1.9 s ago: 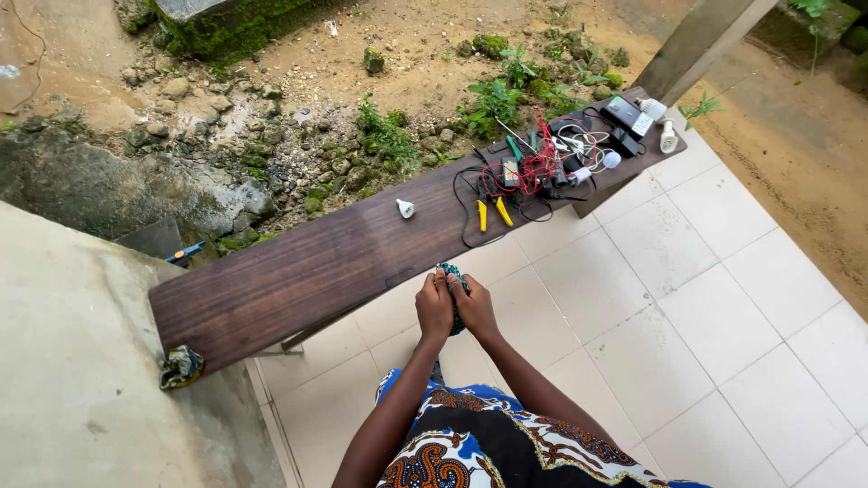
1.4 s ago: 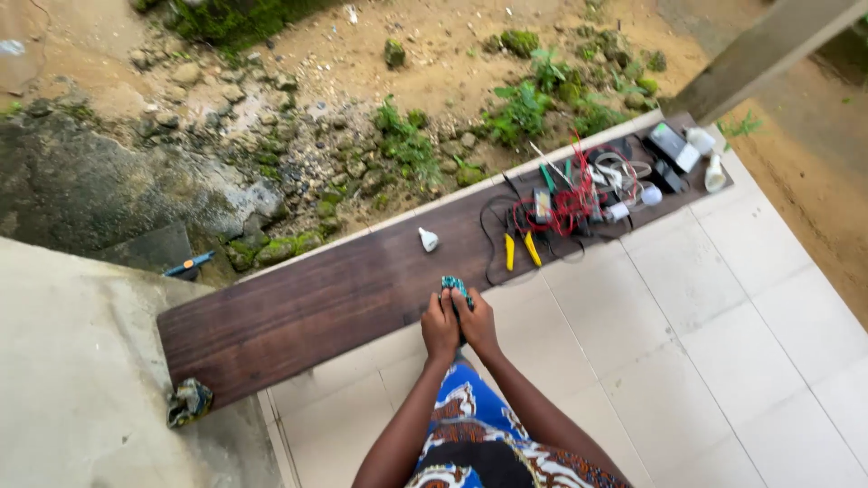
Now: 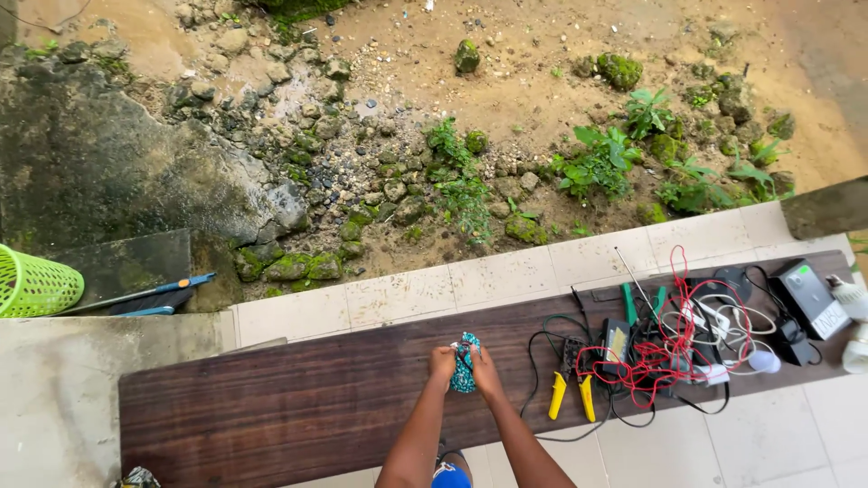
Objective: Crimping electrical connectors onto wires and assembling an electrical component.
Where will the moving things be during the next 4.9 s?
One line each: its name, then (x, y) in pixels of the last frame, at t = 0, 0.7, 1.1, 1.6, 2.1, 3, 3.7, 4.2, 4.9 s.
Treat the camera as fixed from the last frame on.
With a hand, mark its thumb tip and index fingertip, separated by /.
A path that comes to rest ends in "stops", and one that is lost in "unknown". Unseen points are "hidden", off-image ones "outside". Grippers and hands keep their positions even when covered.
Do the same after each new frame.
teal patterned cloth: (464, 363) (502, 346) (503, 375) (519, 464) outside outside outside outside outside
white lamp socket adapter: (454, 347) (464, 344) (462, 367) (483, 413) outside outside outside outside outside
left hand: (455, 345)/(459, 352) (456, 336)/(465, 324) (451, 356)/(466, 343) (476, 407)/(489, 390) outside outside outside outside outside
right hand: (473, 345)/(466, 345) (509, 341)/(514, 324) (522, 391)/(512, 367) (538, 473)/(528, 441) outside outside outside outside outside

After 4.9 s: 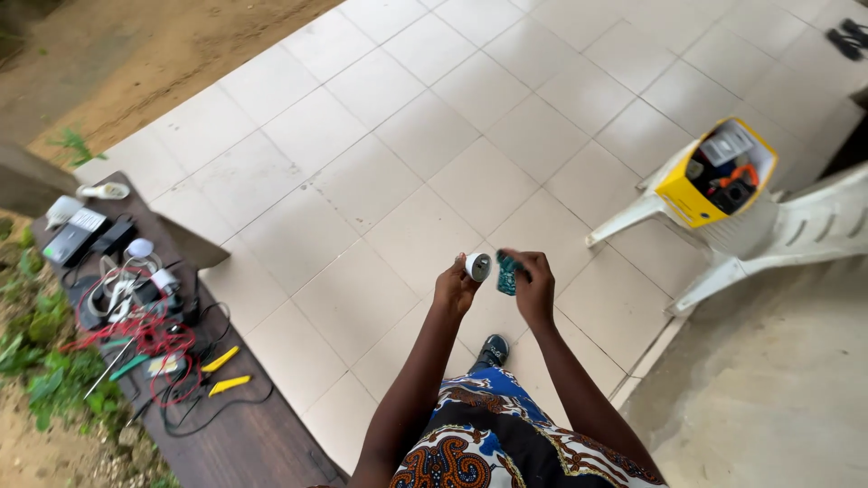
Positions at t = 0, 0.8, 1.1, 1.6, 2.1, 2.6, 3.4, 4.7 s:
teal patterned cloth: (509, 272) (601, 170) (635, 161) (657, 183) (666, 165) (658, 180) (625, 201) (615, 167)
white lamp socket adapter: (477, 266) (583, 200) (597, 180) (645, 153) (664, 141) (644, 161) (599, 201) hidden
left hand: (459, 254)/(469, 256) (587, 191)/(589, 181) (611, 188)/(616, 165) (651, 147)/(657, 143) (668, 129)/(660, 146) (641, 160)/(639, 161) (592, 180)/(595, 204) (617, 148)/(610, 161)
right hand: (517, 271)/(505, 250) (605, 184)/(610, 161) (644, 172)/(639, 149) (674, 174)/(673, 171) (685, 157)/(687, 154) (669, 172)/(665, 173) (630, 191)/(635, 195) (623, 151)/(620, 153)

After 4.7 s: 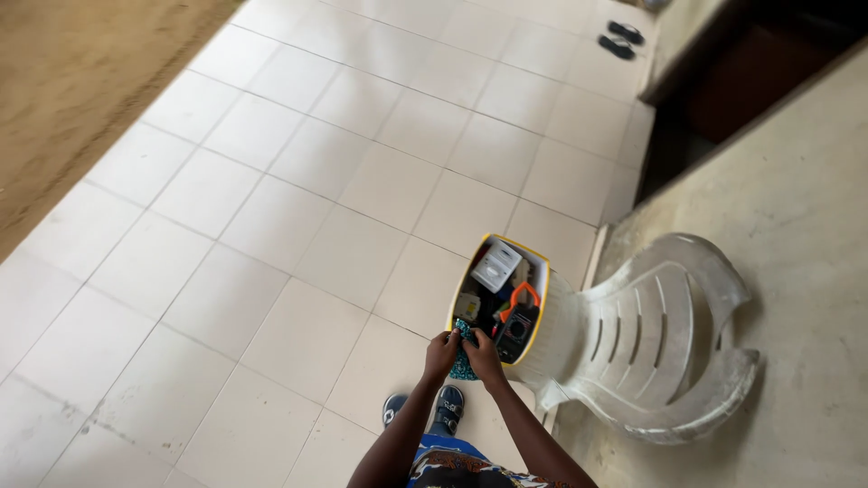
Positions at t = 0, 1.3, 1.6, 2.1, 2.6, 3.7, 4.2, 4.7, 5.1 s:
teal patterned cloth: (462, 350) outside outside outside outside outside outside outside outside
left hand: (457, 329)/(458, 335) outside outside outside outside outside outside outside outside
right hand: (462, 338)/(462, 332) outside outside outside outside outside outside outside outside

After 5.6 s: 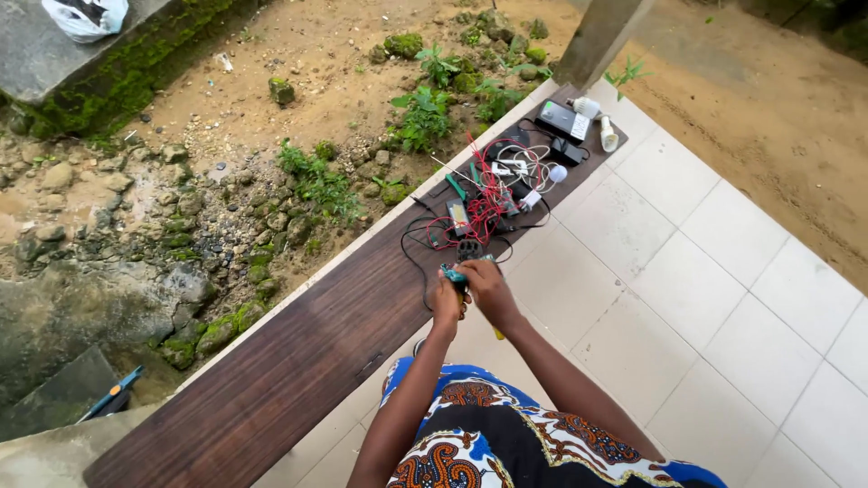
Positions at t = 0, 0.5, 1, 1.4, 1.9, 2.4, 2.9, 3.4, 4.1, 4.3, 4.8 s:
teal patterned cloth: (456, 275) (487, 307) (543, 319) (553, 297) (537, 303) (532, 320) (560, 358) (548, 404) (564, 469) (545, 475) outside
yellow-handled crimping tool: (471, 271) (489, 282) (510, 308) (505, 306) (506, 311) (512, 311) (525, 342) (553, 371) (573, 418) (572, 425) (570, 445)
left hand: (441, 271)/(464, 288) (454, 275)/(480, 300) (483, 298)/(499, 313) (517, 331)/(504, 314) (518, 341)/(510, 324) (518, 343)/(505, 323) (528, 379)/(518, 354) (534, 366)/(543, 378) (554, 415)/(564, 429) (551, 419)/(564, 432) (548, 419)/(556, 447)
right hand: (476, 280)/(463, 267) (500, 316)/(486, 303) (555, 314)/(540, 313) (572, 305)/(561, 286) (550, 311)/(536, 297) (537, 337)/(524, 317) (561, 373)/(551, 352) (547, 425)/(553, 397) (551, 456)/(572, 463) (533, 466)/(558, 474) outside

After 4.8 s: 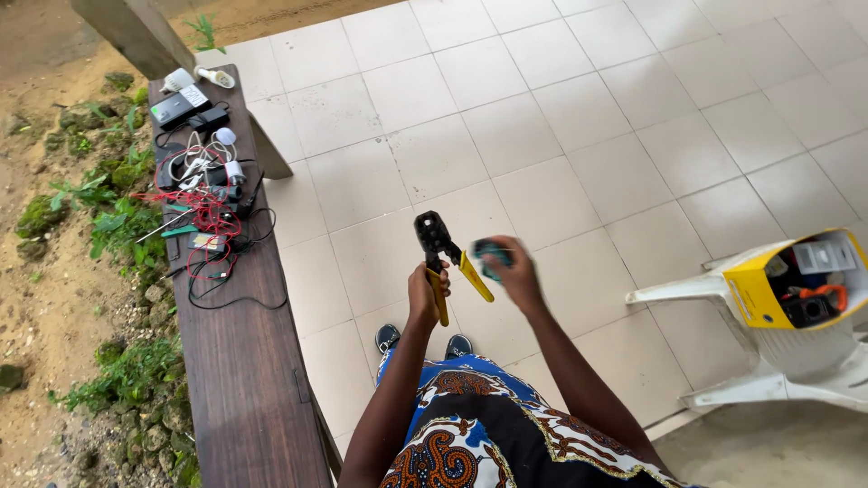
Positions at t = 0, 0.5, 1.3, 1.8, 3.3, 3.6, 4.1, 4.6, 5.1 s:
teal patterned cloth: (491, 258) (493, 282) (525, 229) (555, 284) (718, 205) (727, 220) (731, 233) (737, 226) (708, 223)
yellow-handled crimping tool: (441, 253) (473, 224) (540, 130) (612, 68) (829, 60) (824, 80) (851, 98) (836, 128) (793, 143)
left hand: (422, 262)/(445, 265) (448, 237)/(465, 260) (506, 187)/(511, 216) (553, 150)/(558, 179) (688, 193)/(688, 187) (689, 205)/(685, 199) (699, 207)/(696, 199) (695, 201)/(706, 203) (676, 209)/(682, 205)
right hand: (484, 258)/(491, 243) (485, 283)/(490, 268) (510, 231)/(529, 217) (542, 283)/(556, 277) (702, 194)/(724, 200) (716, 201)/(721, 221) (735, 216)/(737, 216) (727, 217)/(739, 217) (698, 214)/(712, 215)

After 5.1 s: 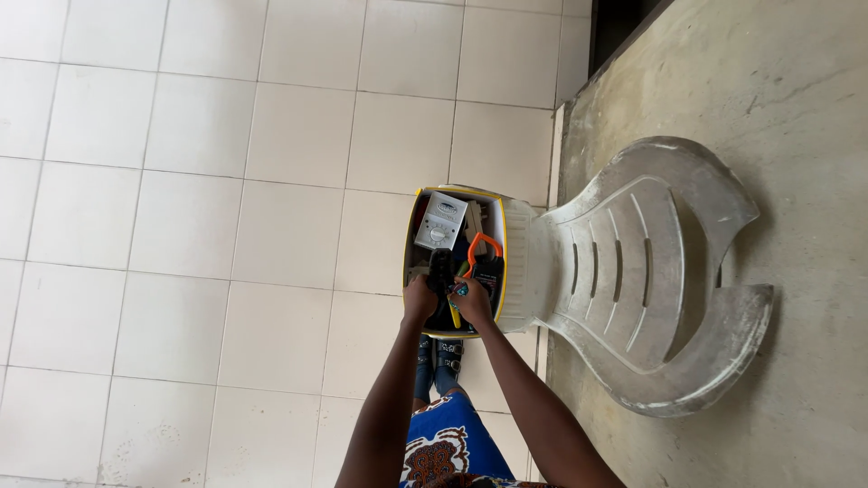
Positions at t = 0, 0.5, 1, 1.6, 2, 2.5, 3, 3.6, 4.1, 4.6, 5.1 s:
teal patterned cloth: (461, 289) (460, 288) (459, 286) (472, 242) (473, 225) (475, 229) (467, 249) (449, 263) (455, 269) (450, 277) (458, 282)
yellow-handled crimping tool: (442, 282) (445, 269) (443, 265) (449, 253) (449, 253) (449, 253) (449, 253) (449, 253) (442, 251) (441, 262) (444, 252)
white rectangular voltage protector: (441, 221) (441, 221) (441, 221) (452, 211) (452, 209) (458, 210) (466, 211) (466, 216) (455, 201) stops
left hand: (430, 289)/(428, 276) (442, 293)/(433, 279) (441, 295)/(432, 281) (441, 250)/(421, 232) (442, 241)/(421, 229) (442, 240)/(427, 231) (444, 227)/(431, 212) (445, 228)/(436, 207) (439, 277)/(427, 270) (440, 285)/(426, 280) (441, 290)/(429, 279)
right hand: (448, 295)/(455, 276) (449, 293)/(459, 276) (452, 289)/(458, 273) (461, 243)/(472, 230) (464, 227)/(473, 229) (467, 232)/(476, 232) (465, 240)/(474, 248) (467, 243)/(466, 238) (450, 273)/(457, 265) (457, 276)/(458, 272) (451, 288)/(464, 279)

